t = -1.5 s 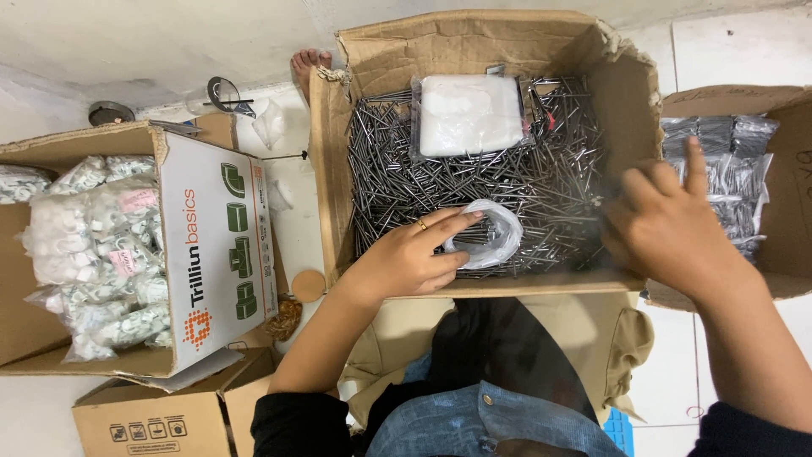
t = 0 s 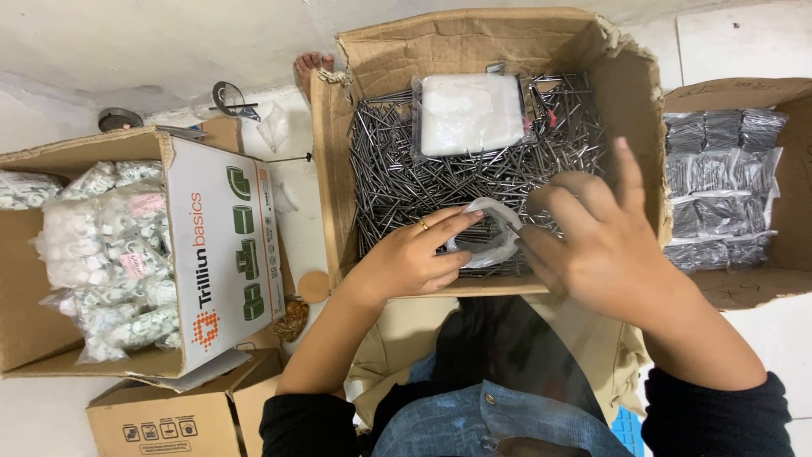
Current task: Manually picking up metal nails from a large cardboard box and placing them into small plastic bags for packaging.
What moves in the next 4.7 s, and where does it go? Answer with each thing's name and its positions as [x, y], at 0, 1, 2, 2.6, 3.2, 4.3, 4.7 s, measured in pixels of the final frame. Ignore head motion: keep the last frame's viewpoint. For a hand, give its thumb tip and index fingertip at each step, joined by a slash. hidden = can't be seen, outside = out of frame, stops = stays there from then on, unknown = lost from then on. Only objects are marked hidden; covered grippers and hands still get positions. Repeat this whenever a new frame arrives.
right hand: [526, 237]/[533, 226] [581, 223]/[582, 209] [535, 228]/[536, 228] [572, 212]/[571, 207] [504, 239]/[496, 220] [579, 227]/[585, 212] [498, 235]/[489, 219]

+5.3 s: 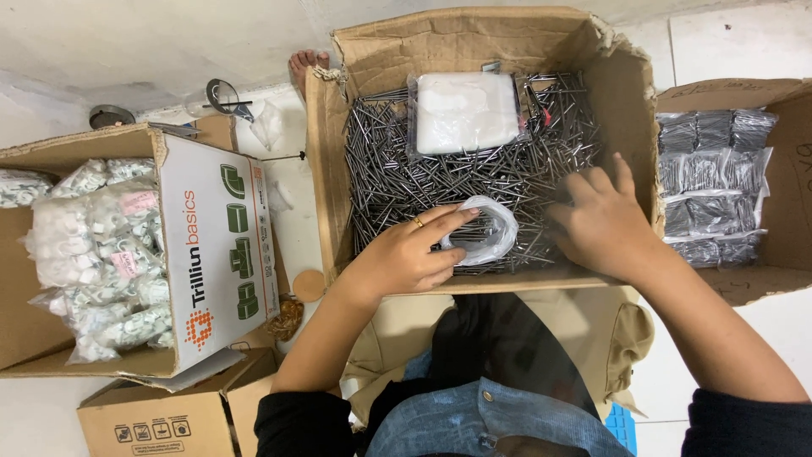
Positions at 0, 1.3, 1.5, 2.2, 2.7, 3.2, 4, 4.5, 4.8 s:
right hand: [564, 235]/[559, 216] [569, 218]/[562, 210] [577, 231]/[576, 225] [507, 232]/[501, 214] [556, 214]/[546, 211] [520, 240]/[522, 229] [552, 237]/[555, 229] [480, 235]/[484, 229] [497, 219]/[493, 215]

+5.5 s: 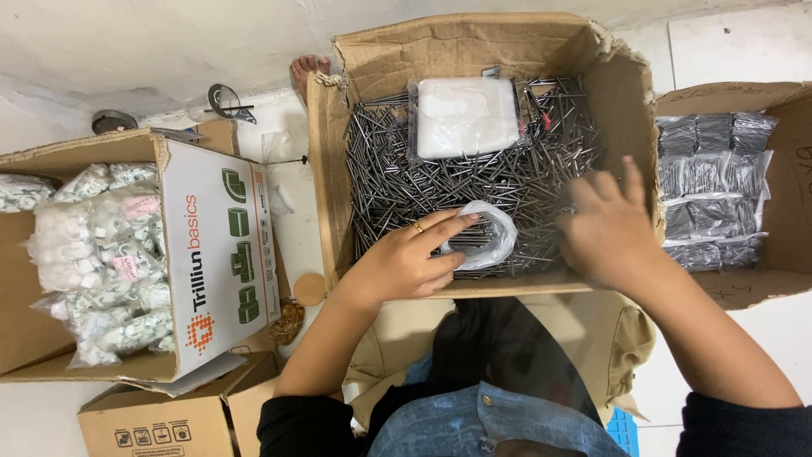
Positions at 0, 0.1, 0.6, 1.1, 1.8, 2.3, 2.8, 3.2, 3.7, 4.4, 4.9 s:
right hand: [567, 238]/[570, 231] [576, 235]/[581, 224] [502, 224]/[497, 224] [557, 227]/[556, 224] [513, 247]/[501, 221] [546, 224]/[545, 212] [564, 211]/[567, 209] [507, 243]/[495, 219] [580, 242]/[581, 222] [575, 214]/[587, 207] [515, 228]/[506, 215]

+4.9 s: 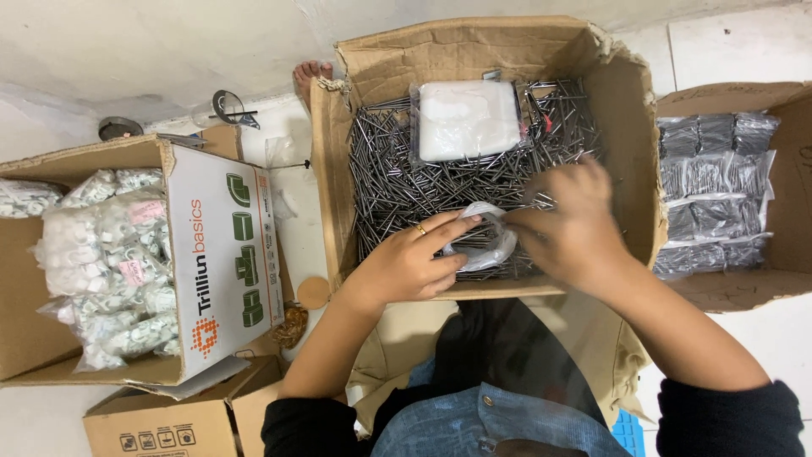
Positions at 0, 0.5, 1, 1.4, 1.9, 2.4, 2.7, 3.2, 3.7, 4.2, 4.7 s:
small bunch of metal nails: hidden hidden hidden hidden hidden [570, 252] [474, 239] hidden hidden hidden hidden
right hand: [517, 231]/[508, 217] [582, 233]/[588, 226] [560, 240]/[557, 229] [496, 233]/[495, 227] [594, 238]/[593, 234] [564, 263]/[569, 241] [492, 246]/[490, 231] [597, 220]/[592, 202] [605, 217]/[600, 214] [609, 215]/[605, 211] [530, 264]/[523, 252]

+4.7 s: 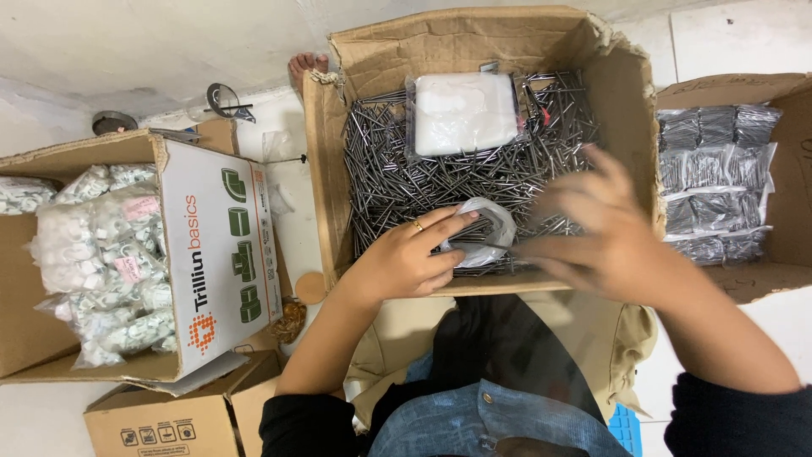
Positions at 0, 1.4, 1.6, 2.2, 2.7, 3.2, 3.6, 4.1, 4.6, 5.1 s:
small bunch of metal nails: hidden hidden hidden hidden hidden [500, 235] [481, 235] hidden hidden hidden
right hand: [527, 260]/[520, 248] [493, 232]/[495, 220] [558, 208]/[557, 201] [606, 214]/[617, 201] [574, 244]/[584, 224] [515, 242]/[515, 231] [498, 240]/[503, 228] [567, 211]/[569, 211] [576, 211]/[576, 203] [560, 239]/[562, 223]

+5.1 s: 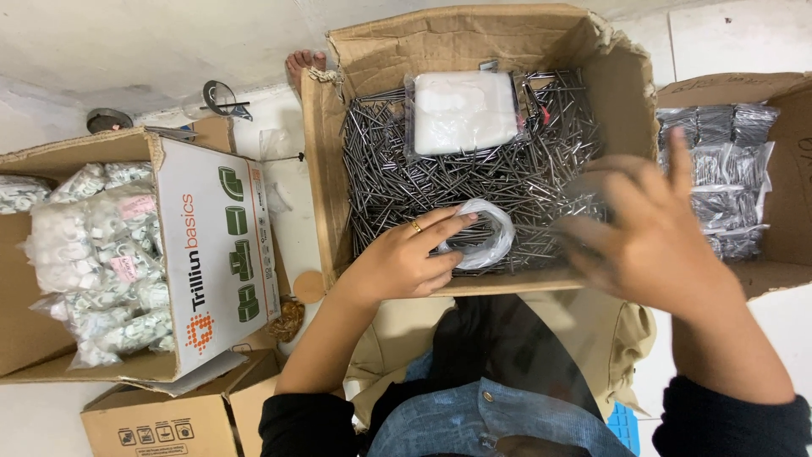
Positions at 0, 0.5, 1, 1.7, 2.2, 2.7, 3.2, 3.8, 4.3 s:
right hand: [560, 237]/[563, 221] [501, 247]/[480, 220] [547, 237]/[550, 224] [532, 243]/[518, 225] [535, 210]/[535, 206] [545, 223]/[555, 192] [494, 241]/[494, 229] [472, 243]/[473, 226] [547, 189]/[541, 176]

